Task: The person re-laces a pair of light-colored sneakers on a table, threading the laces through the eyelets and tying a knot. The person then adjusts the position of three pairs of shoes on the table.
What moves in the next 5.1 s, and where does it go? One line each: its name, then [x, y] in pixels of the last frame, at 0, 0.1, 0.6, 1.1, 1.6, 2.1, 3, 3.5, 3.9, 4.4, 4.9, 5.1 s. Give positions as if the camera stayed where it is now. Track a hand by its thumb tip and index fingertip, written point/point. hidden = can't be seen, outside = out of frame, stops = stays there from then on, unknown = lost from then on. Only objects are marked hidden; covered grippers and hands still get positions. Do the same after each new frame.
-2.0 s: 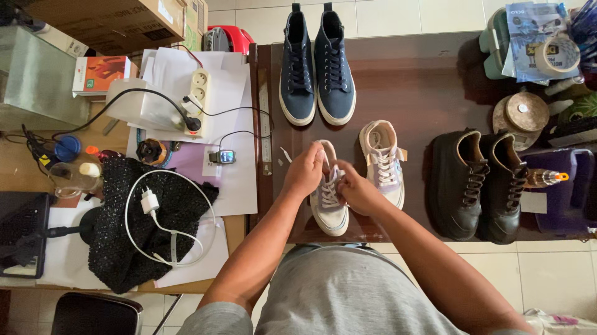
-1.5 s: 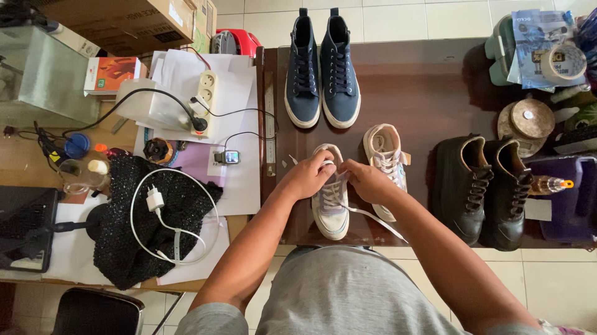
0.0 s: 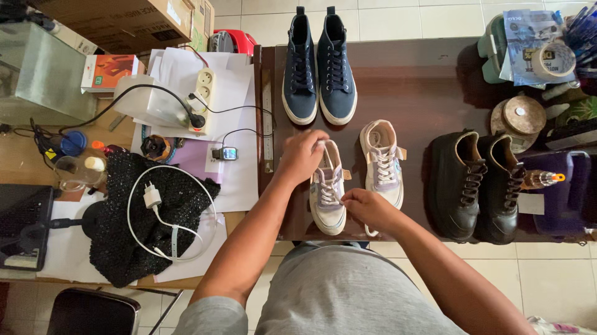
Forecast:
white shoelace: [329, 188] [330, 188] [336, 191] [339, 173] [357, 169] [347, 175] [336, 172] [334, 175] [337, 173] [345, 172] stops
left hand: [322, 145]/[326, 137] [331, 139]/[336, 135] [376, 150]/[396, 130] [333, 158]/[336, 158] [338, 189]/[332, 177] [334, 190]/[329, 179] [337, 187]/[335, 178] [341, 183]/[335, 177] [339, 185]/[335, 177] [345, 185]/[341, 177] [351, 185]/[348, 181] [351, 186]/[347, 178]
right hand: [347, 204]/[345, 207] [345, 203]/[344, 210] [347, 197]/[342, 200] [379, 164]/[374, 176] [432, 139]/[424, 142] [363, 176]/[360, 165] [341, 180]/[341, 178] [341, 181]/[344, 179] [351, 180]/[355, 182] [361, 181]/[360, 180] stops

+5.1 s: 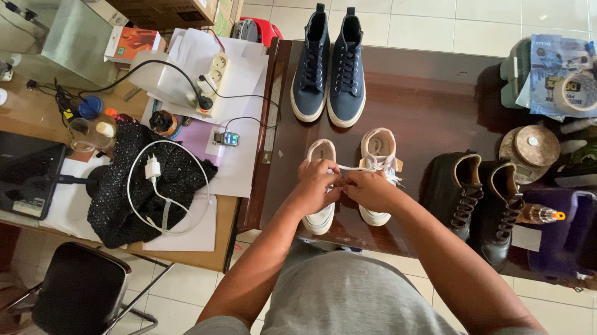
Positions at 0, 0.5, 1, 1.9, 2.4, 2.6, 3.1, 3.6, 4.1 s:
white shoelace: [338, 176] [351, 184] [384, 190] [385, 202] [340, 192] [330, 192] [326, 190] [322, 194] [321, 193]
left hand: [341, 191]/[339, 182] [339, 188]/[334, 186] [383, 199]/[385, 185] [374, 204]/[370, 202] [367, 223]/[367, 200] [341, 214]/[343, 207] [330, 204]/[327, 205] [322, 181]/[315, 166] [312, 181]/[319, 176]
right hand: [346, 188]/[348, 188] [389, 194]/[388, 197] [409, 199]/[406, 202] [453, 213]/[449, 216] [385, 216]/[380, 217] [354, 217]/[346, 214] [331, 202]/[330, 198] [321, 189]/[328, 182] [323, 185]/[321, 181]

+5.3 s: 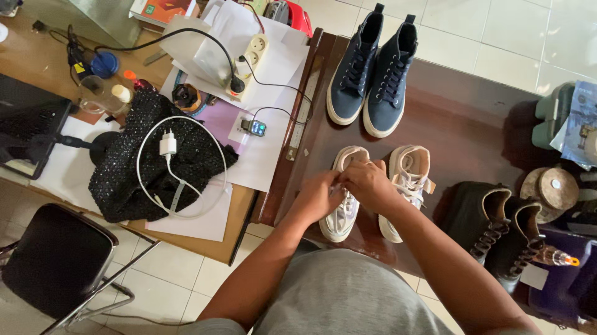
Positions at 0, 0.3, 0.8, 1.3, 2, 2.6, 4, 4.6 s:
left hand: [340, 189]/[339, 179] [343, 186]/[341, 178] [332, 182]/[332, 173] [337, 185]/[335, 176] [337, 187]/[339, 179] [335, 179]/[348, 173] [343, 186]/[347, 169] [344, 186]/[349, 181]
right hand: [344, 185]/[340, 182] [345, 181]/[345, 178] [353, 183]/[352, 178] [350, 184]/[348, 175] [350, 182]/[348, 178] [387, 163]/[383, 154] [355, 187]/[353, 184] [355, 185]/[353, 183]

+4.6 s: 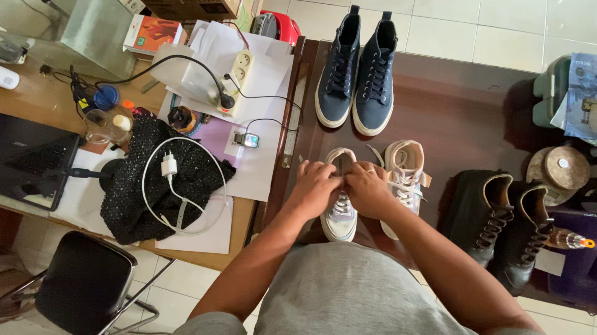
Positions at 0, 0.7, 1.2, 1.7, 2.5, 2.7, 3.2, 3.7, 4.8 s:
white shoelace: [341, 197] [339, 198] [340, 202] [339, 199] [342, 192] [342, 191] [340, 189] [340, 168] [341, 154]
left hand: [335, 189]/[340, 183] [332, 185]/[338, 179] [339, 188]/[338, 188] [332, 194]/[333, 187] [340, 177]/[338, 171] [341, 174]/[338, 167] [340, 165]/[341, 159] [342, 121]/[343, 122] [343, 88]/[338, 81]
right hand: [347, 187]/[345, 184] [349, 186]/[344, 178] [355, 189]/[346, 183] [358, 192]/[347, 182] [360, 168]/[357, 164] [361, 169]/[356, 164] [360, 167]/[358, 162] [354, 123]/[354, 121] [351, 86]/[357, 75]

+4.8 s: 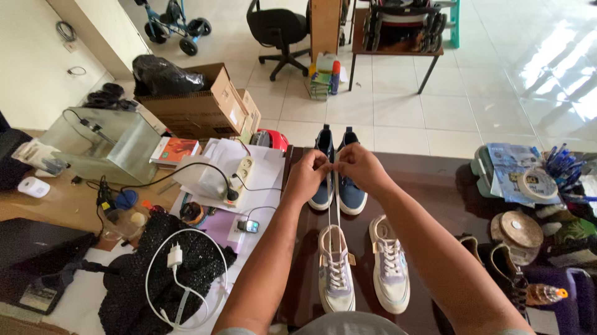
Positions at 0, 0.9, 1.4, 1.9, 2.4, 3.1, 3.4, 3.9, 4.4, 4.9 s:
white shoelace: [334, 219] [340, 226] [346, 237] [339, 247] [339, 245] [339, 249] [338, 248] [338, 249] [339, 248] [341, 245]
left hand: [329, 166]/[325, 161] [336, 164]/[333, 161] [343, 238]/[338, 239] [338, 231]/[335, 228] [339, 227]/[331, 225] [333, 238]/[334, 232] [335, 237]/[331, 236] [336, 232]/[333, 235] [337, 251]/[331, 242] [336, 246]/[338, 240]
right hand: [335, 164]/[339, 156] [340, 164]/[339, 164] [359, 190]/[362, 184] [337, 234]/[333, 228] [337, 236]/[337, 231] [338, 237]/[338, 233] [340, 235]/[339, 231] [335, 238]/[341, 232] [338, 235]/[341, 233] [342, 232]/[344, 227]

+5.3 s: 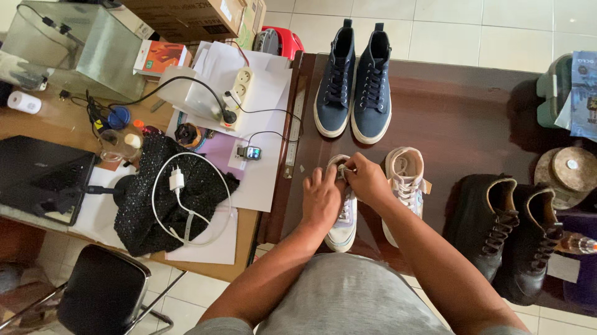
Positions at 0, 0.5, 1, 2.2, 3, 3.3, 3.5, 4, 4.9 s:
white and lilac sneaker: [404, 194] [404, 194] [404, 194] [404, 194] [404, 194] [404, 194] [404, 194] [392, 198] [382, 203]
white shoelace: [343, 186] [345, 187] [345, 191] [343, 205] [342, 204] [342, 204] [350, 205] stops
left hand: [336, 190]/[337, 183] [340, 184]/[339, 175] [337, 198]/[338, 196] [340, 197]/[346, 188] [339, 202]/[338, 192] [341, 200]/[339, 190] [344, 203]/[338, 189] [350, 195]/[345, 182] [347, 237]/[327, 199]
right hand: [344, 170]/[348, 164] [342, 170]/[346, 164] [344, 173]/[346, 168] [350, 196]/[347, 192] [348, 200]/[347, 191] [353, 201]/[352, 190] [393, 199]/[400, 182] [377, 239]/[411, 201] [365, 251]/[405, 213]

